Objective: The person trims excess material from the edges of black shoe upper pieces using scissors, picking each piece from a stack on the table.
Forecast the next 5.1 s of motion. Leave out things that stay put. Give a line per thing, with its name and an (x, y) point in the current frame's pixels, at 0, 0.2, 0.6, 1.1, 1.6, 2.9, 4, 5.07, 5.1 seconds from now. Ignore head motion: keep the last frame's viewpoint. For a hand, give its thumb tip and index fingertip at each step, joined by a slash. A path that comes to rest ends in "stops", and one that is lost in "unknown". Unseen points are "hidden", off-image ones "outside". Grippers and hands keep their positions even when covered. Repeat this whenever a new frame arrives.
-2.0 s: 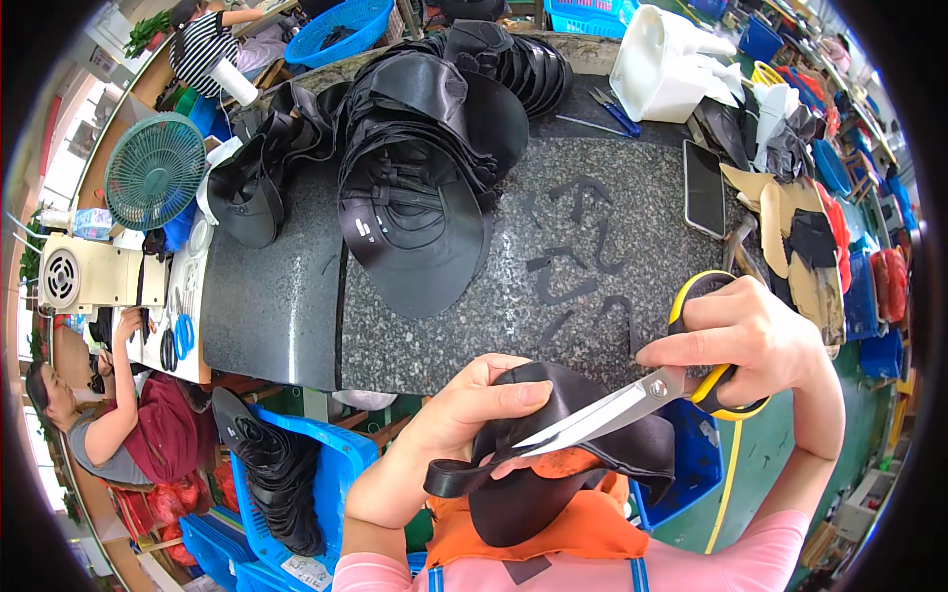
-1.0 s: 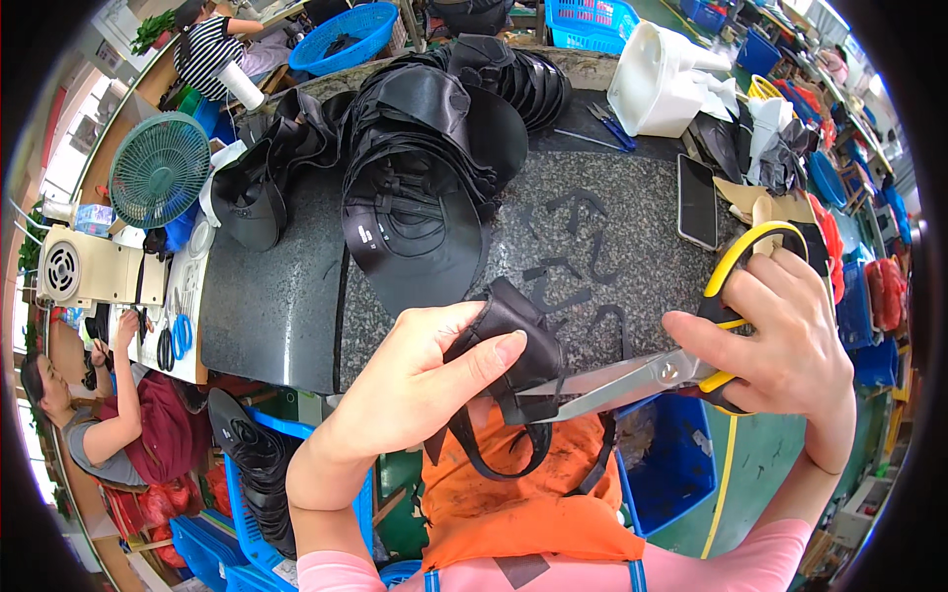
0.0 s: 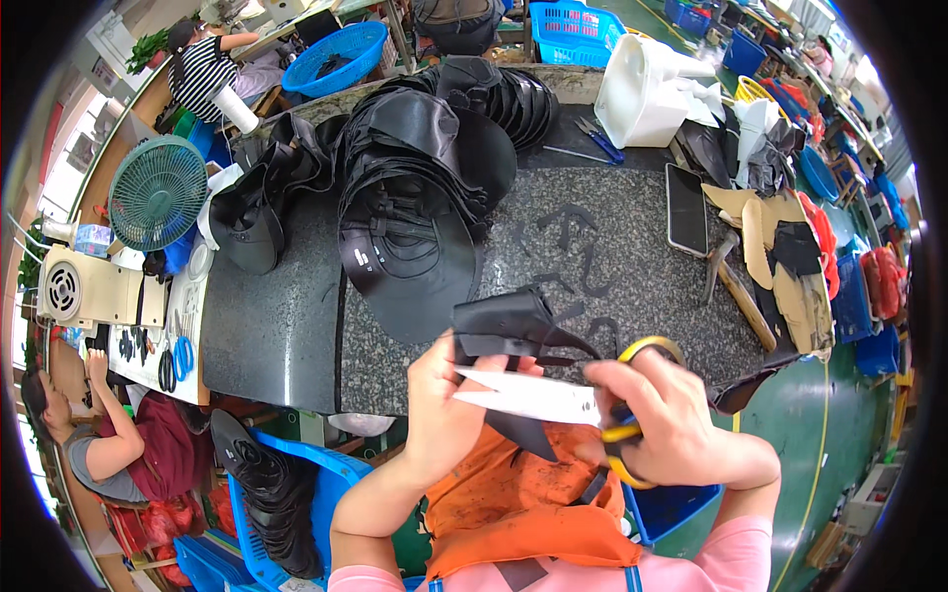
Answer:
yellow-handled scissors: (595, 406) (621, 362) (624, 359) (625, 363) (629, 375) (646, 370) (660, 378) (674, 367) (673, 367)
black shoe upper: (507, 348) (489, 376) (494, 378) (502, 386) (517, 402) (505, 399) (505, 404) (505, 414) (504, 415)
left hand: (492, 350)/(507, 335) (463, 344)/(486, 342) (480, 359)/(506, 339) (483, 375)/(516, 346) (511, 401)/(542, 365) (477, 374)/(516, 371) (484, 377)/(526, 375) (483, 387)/(520, 377) (483, 387)/(518, 378)
right hand: (592, 439)/(598, 367) (612, 392)/(625, 324) (621, 385)/(634, 317) (626, 374)/(626, 318) (632, 369)/(626, 324) (641, 385)/(654, 322) (664, 389)/(665, 330) (681, 362)/(670, 322) (683, 364)/(669, 322)

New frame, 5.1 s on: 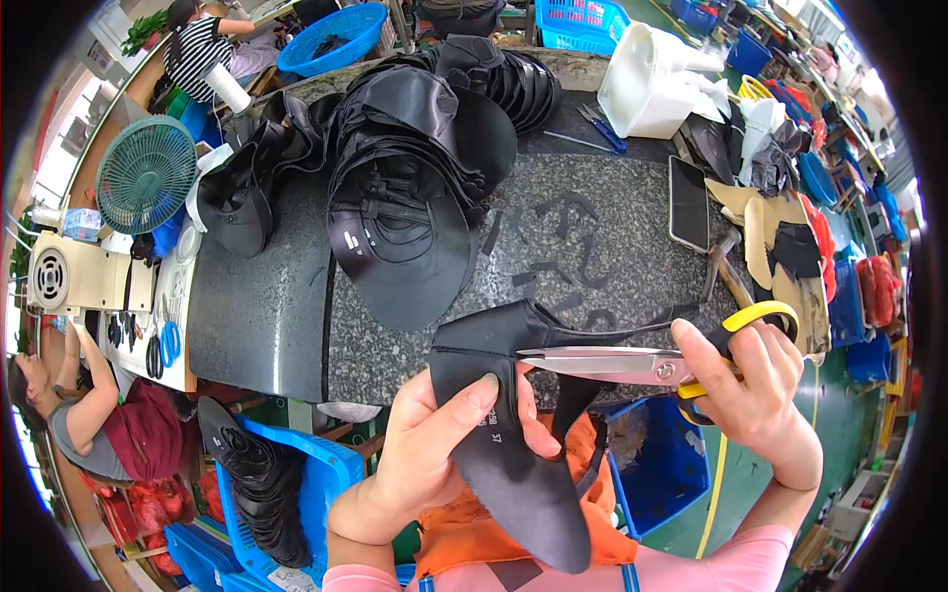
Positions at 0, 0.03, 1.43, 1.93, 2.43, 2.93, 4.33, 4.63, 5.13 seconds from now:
yellow-handled scissors: (678, 369) (677, 368) (674, 369) (553, 365) (443, 298) (362, 323) (478, 205) (505, 228) (429, 248)
black shoe upper: (501, 414) (499, 415) (509, 418) (540, 444) (322, 354) (254, 324) (183, 327) stops
black shoe upper: (235, 206) (235, 206) (235, 206) (235, 206) (235, 206) (235, 206) (316, 291) (395, 322) (390, 325)
left hand: (478, 385)/(517, 374) (478, 385)/(516, 375) (496, 388)/(528, 389) (511, 462)/(520, 439) (308, 369)/(319, 310) (243, 320)/(237, 271) (253, 285)/(260, 253) (338, 333)/(341, 293) (358, 318)/(353, 297)
right hand: (685, 363)/(677, 321) (687, 365)/(677, 322) (682, 367)/(672, 322) (574, 420)/(531, 369) (472, 321)/(430, 263) (365, 345)/(341, 299) (470, 226)/(462, 196) (479, 246)/(472, 223) (438, 317)/(413, 247)

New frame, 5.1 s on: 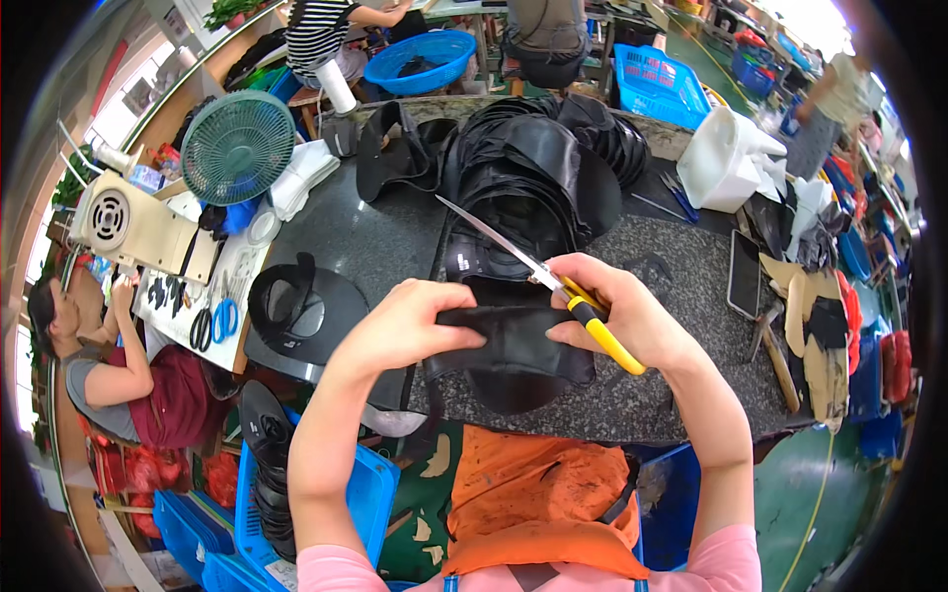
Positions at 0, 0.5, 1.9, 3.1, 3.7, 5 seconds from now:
yellow-handled scissors: (557, 287) (603, 278) (534, 327) (633, 302) (627, 387) (659, 361)
black shoe upper: (511, 348) (321, 346) (299, 305) hidden hidden hidden
black shoe upper: hidden (513, 345) (459, 369) (317, 301) (317, 301) hidden
black shoe upper: (400, 151) (400, 151) (400, 151) (519, 330) (557, 349) (343, 323)
left hand: (467, 337)/(465, 317) (253, 309)/(243, 294) (409, 380)/(426, 354) (443, 341)/(434, 301) (504, 327)/(494, 288) (529, 330)/(531, 303)
right hand: (554, 347)/(543, 284) (576, 305)/(584, 266) (524, 358)/(512, 322) (616, 318)/(604, 288) (590, 402)/(623, 368) (632, 377)/(649, 345)

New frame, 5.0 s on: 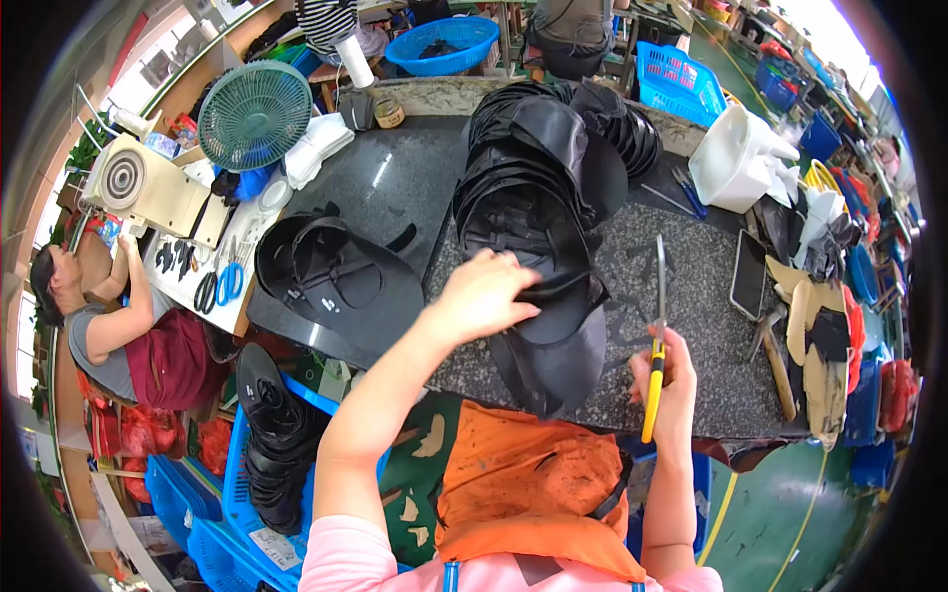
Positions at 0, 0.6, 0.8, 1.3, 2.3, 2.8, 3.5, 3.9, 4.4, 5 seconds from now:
yellow-handled scissors: (658, 348) (646, 353) (590, 375) (624, 364) (632, 313) (597, 288) (672, 293) (685, 333) (692, 373) (687, 394)
black shoe upper: (551, 340) (551, 404) (452, 375) (359, 304) (333, 235) stops
black shoe upper: hidden (527, 270) (527, 270) (527, 270) (532, 288) (550, 319) (582, 285) (585, 363) (561, 375) (565, 389)
left hand: (529, 305)/(533, 279) (470, 395)/(491, 370) (352, 323)/(357, 297) (300, 245)/(307, 223) (471, 243)/(457, 228) (540, 315)/(532, 324) (549, 337)/(542, 333) (595, 374)/(608, 343) (575, 385)/(596, 351) (571, 401)/(592, 375)
right hand: (629, 362)/(648, 331) (603, 388)/(624, 351) (566, 402)/(581, 359) (598, 385)/(609, 349) (612, 325)/(638, 296) (599, 315)/(611, 276) (640, 308)/(655, 271) (641, 354)/(673, 309) (684, 389)/(699, 336) (696, 406)/(691, 355)

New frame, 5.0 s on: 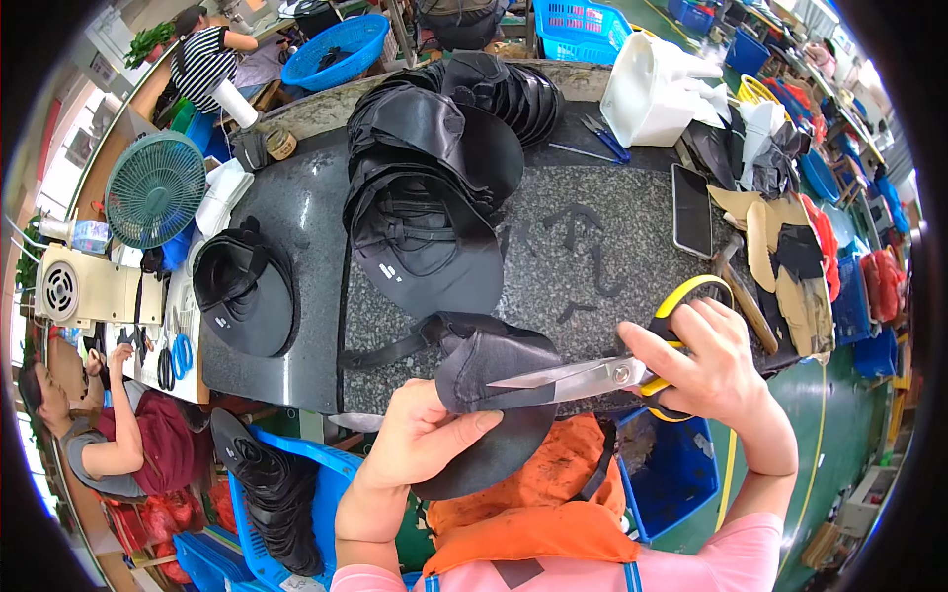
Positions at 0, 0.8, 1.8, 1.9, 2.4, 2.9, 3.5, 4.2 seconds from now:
yellow-handled scissors: (631, 371) (641, 387) (638, 403) (639, 403) (660, 409) (664, 408) (670, 410) (662, 414)
black shoe upper: (492, 397) (511, 431) (534, 459) (537, 459) (518, 482) (518, 486) (513, 462) (530, 464)
left hand: (493, 413)/(510, 380) (533, 445)/(550, 410) (536, 397)/(551, 378) (539, 394)/(549, 382) (529, 413)/(548, 392) (530, 421)/(543, 396) (506, 417)/(510, 401) (522, 415)/(510, 405)
right hand: (648, 378)/(623, 331) (659, 376)/(630, 346) (637, 454)/(614, 401) (638, 456)/(617, 403) (664, 463)/(639, 405) (671, 466)/(646, 404) (682, 460)/(668, 396) (673, 467)/(660, 401)

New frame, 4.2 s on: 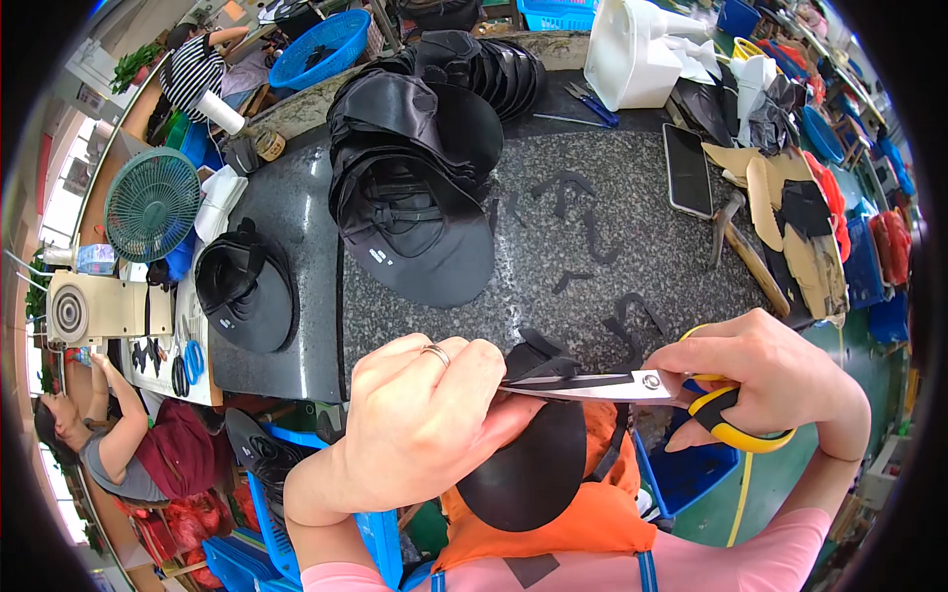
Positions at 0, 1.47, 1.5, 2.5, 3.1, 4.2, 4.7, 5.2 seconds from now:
yellow-handled scissors: (664, 386) (680, 339) (682, 335) (652, 379) (649, 370) (647, 402) (647, 389) (659, 319)
black shoe upper: (526, 444) (519, 360) (516, 370) (514, 453) (516, 461) (536, 462) (532, 450) (518, 344)
left hand: (511, 392)/(491, 382) (467, 288)/(477, 279) (469, 293)/(477, 285) (530, 386)/(522, 370) (533, 392)/(514, 375) (556, 430)/(544, 404) (553, 417)/(532, 385) (442, 357)/(437, 318)
right hand: (678, 445)/(660, 372) (661, 368)/(651, 335) (663, 363)/(657, 328) (661, 420)/(639, 365) (652, 420)/(630, 354) (655, 441)/(624, 387) (658, 426)/(629, 369) (656, 354)/(646, 287)

